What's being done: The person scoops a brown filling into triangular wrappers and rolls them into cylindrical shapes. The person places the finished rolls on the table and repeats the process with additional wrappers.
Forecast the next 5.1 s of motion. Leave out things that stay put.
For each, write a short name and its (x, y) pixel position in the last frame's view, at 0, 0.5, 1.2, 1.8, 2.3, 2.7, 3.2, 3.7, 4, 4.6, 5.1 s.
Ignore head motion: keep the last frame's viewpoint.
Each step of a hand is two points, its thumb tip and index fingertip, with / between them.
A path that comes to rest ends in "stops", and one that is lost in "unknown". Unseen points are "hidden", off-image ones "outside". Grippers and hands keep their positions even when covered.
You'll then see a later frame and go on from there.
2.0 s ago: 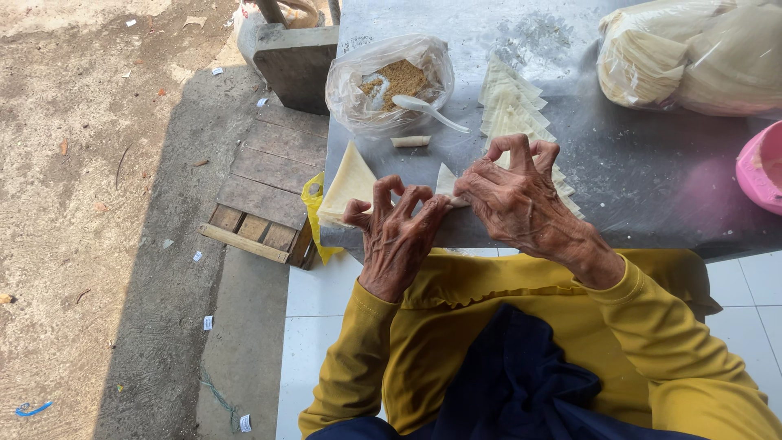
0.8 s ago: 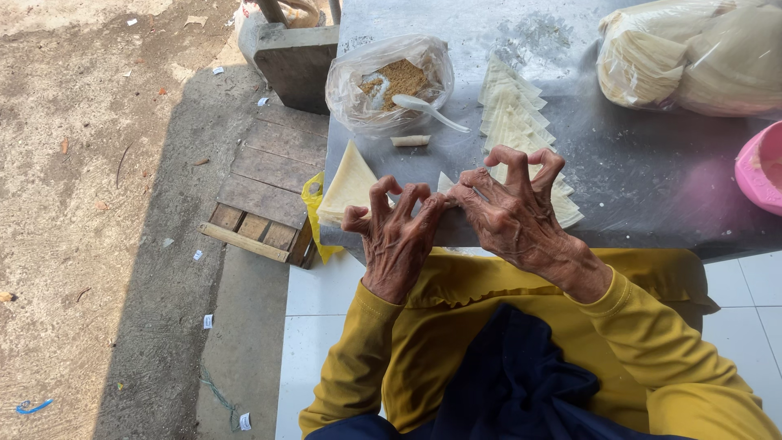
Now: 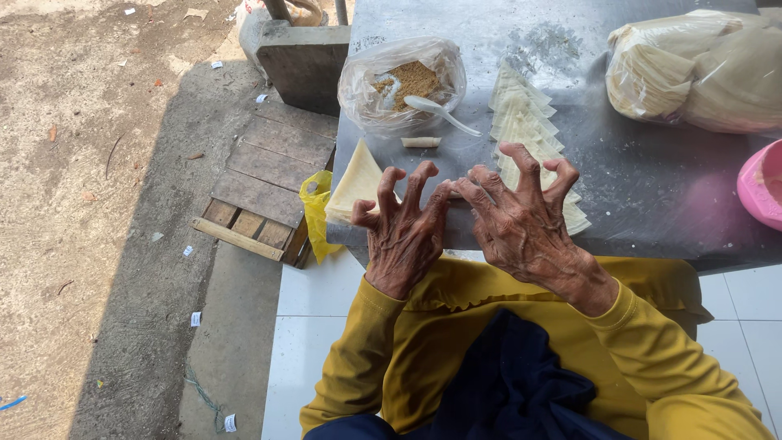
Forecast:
white plastic spoon: (437, 111) (437, 111) (437, 111) (437, 111) (437, 111) (437, 111) (437, 111) (437, 111) (437, 111) (419, 106) (424, 88)
pastry wrapper roll: (453, 192) (450, 172) (462, 197) (395, 160) stops
pastry wrapper roll: hidden hidden hidden hidden (547, 202) (549, 200) (572, 132) (542, 114) (451, 177) (445, 199) (445, 199)
left hand: (437, 203)/(444, 184) (421, 207)/(415, 172) (446, 208)/(451, 186) (470, 208)/(473, 189) (513, 230)/(518, 223) (511, 233)/(517, 214) (511, 234)/(519, 218) (503, 240)/(501, 199) (437, 223)/(433, 196) (431, 227)/(423, 220) (431, 224)/(424, 220)
right hand: (482, 211)/(458, 181) (455, 191)/(457, 151) (474, 204)/(475, 187) (560, 229)/(569, 220) (553, 241)/(564, 221) (553, 232)/(564, 219) (597, 113)/(598, 112) (516, 112)/(523, 104) (460, 204)/(466, 198) (439, 120)/(433, 103) (442, 90)/(432, 84)

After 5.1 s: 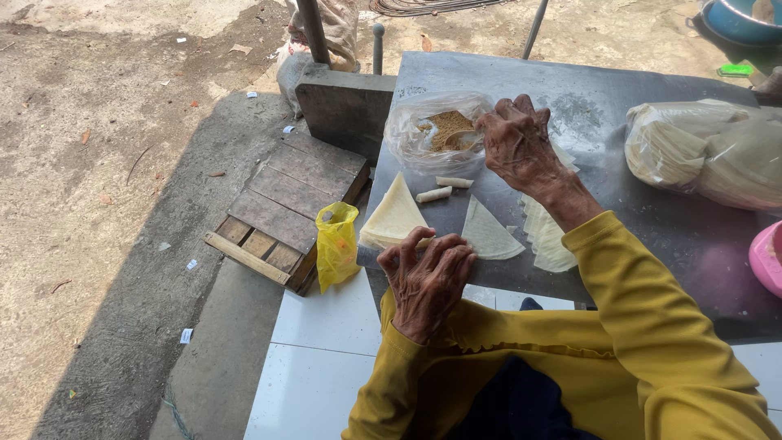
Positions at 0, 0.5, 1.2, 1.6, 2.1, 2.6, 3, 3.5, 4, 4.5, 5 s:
white plastic spoon: (470, 132) (477, 121) (472, 125) (451, 134) (476, 122) (491, 133) (511, 215) (510, 228) (516, 165) (466, 136) (466, 136)
left hand: (471, 256)/(466, 251) (472, 257)/(468, 249) (462, 263)/(453, 246) (464, 268)/(452, 247) (469, 273)/(447, 242) (471, 273)/(450, 244) (474, 274)/(457, 242) (470, 270)/(458, 243) (465, 262)/(460, 246) (458, 258)/(462, 245) (464, 260)/(468, 246)
right hand: (490, 136)/(481, 130) (500, 116)/(493, 120) (497, 125)/(486, 127) (472, 127)/(462, 131) (495, 122)/(487, 119) (515, 127)/(504, 129) (530, 213)/(524, 205) (532, 236)/(524, 225) (542, 176)/(536, 160) (487, 156)/(477, 117) (514, 256)/(515, 244)

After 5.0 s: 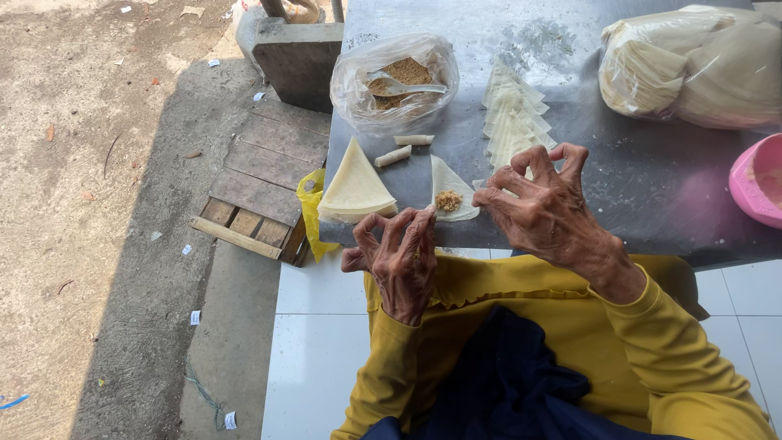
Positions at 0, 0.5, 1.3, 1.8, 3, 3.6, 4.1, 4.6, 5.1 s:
left hand: (429, 222)/(429, 207) (434, 223)/(434, 208) (427, 221)/(433, 210) (439, 212)/(436, 201) (439, 218)/(447, 210) (444, 229)/(448, 211) (431, 219)/(439, 209) (426, 220)/(439, 198) (413, 227)/(399, 196)
right hand: (480, 210)/(478, 197) (458, 214)/(459, 204) (452, 230)/(458, 211) (463, 208)/(457, 196) (461, 218)/(460, 204) (461, 209)/(460, 197) (454, 208)/(461, 198) (460, 201)/(458, 192) (444, 211)/(442, 178)

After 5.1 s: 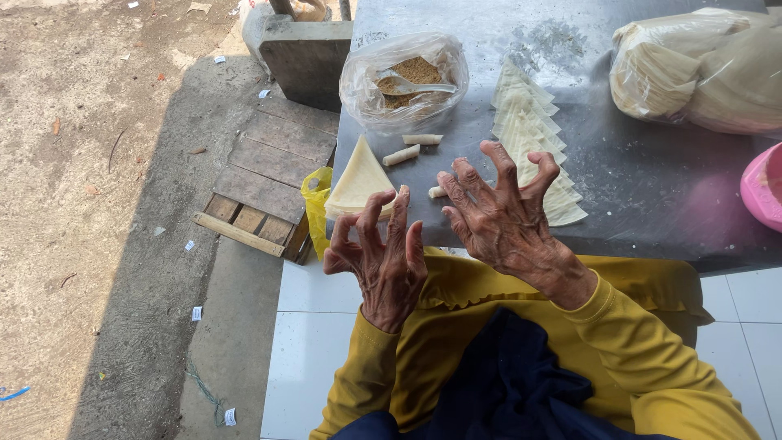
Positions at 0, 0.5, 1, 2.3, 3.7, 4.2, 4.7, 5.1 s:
pastry wrapper roll: (440, 192) (435, 173) (431, 169) (432, 188) hidden (412, 171) (393, 171) (393, 171)
triangular pastry wrapper: hidden hidden hidden (559, 180) (548, 87) (456, 188) (450, 191) (450, 191)
left hand: (417, 224)/(404, 193) (429, 272)/(405, 246) (463, 290)/(441, 266) (421, 213)/(409, 189) (436, 202)/(431, 177) (415, 188)/(413, 166) (438, 228)/(433, 222) (442, 222)/(434, 212)
right hand: (448, 208)/(446, 175) (426, 190)/(435, 143) (452, 185)/(442, 167) (575, 185)/(585, 178) (551, 69)/(557, 64) (465, 211)/(468, 206) (451, 140)/(452, 127) (427, 94)/(437, 91)

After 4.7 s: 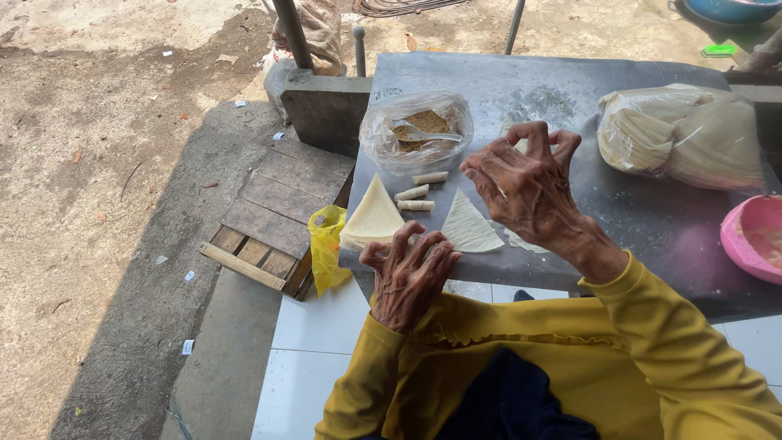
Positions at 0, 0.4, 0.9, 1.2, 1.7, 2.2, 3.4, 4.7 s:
white plastic spoon: (425, 136) (427, 133) (428, 133) (455, 108) (447, 121) (439, 132) (463, 116) (496, 219)
left hand: (452, 257)/(448, 251) (456, 251)/(450, 241) (457, 251)/(451, 242) (457, 251)/(451, 243) (459, 251)/(451, 242) (458, 250)/(451, 240) (446, 259)/(429, 236) (445, 250)/(443, 242)
right hand: (468, 177)/(471, 167) (445, 137)/(455, 135) (445, 134)/(451, 130) (472, 101)/(473, 101) (461, 111)/(463, 114) (452, 116)/(448, 118) (492, 101)/(484, 107) (527, 221)/(526, 212)

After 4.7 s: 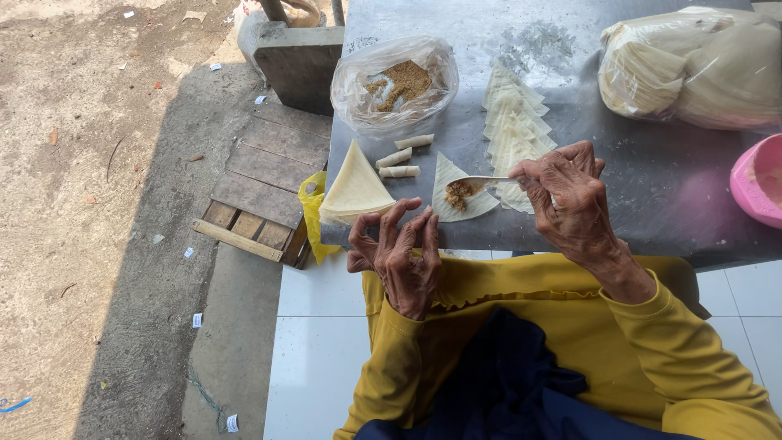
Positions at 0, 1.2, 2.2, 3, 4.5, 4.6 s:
white plastic spoon: (483, 183) (445, 72) (423, 94) stops
left hand: (432, 221)/(429, 213) (431, 224)/(421, 211) (432, 224)/(431, 220) (443, 229)/(436, 201) (442, 237)/(443, 227) (443, 237)/(445, 228)
right hand: (516, 182)/(515, 173) (490, 65)/(478, 70) (488, 210)/(491, 197) (466, 228)/(470, 212) (466, 237)/(467, 224) (463, 239)/(467, 224)

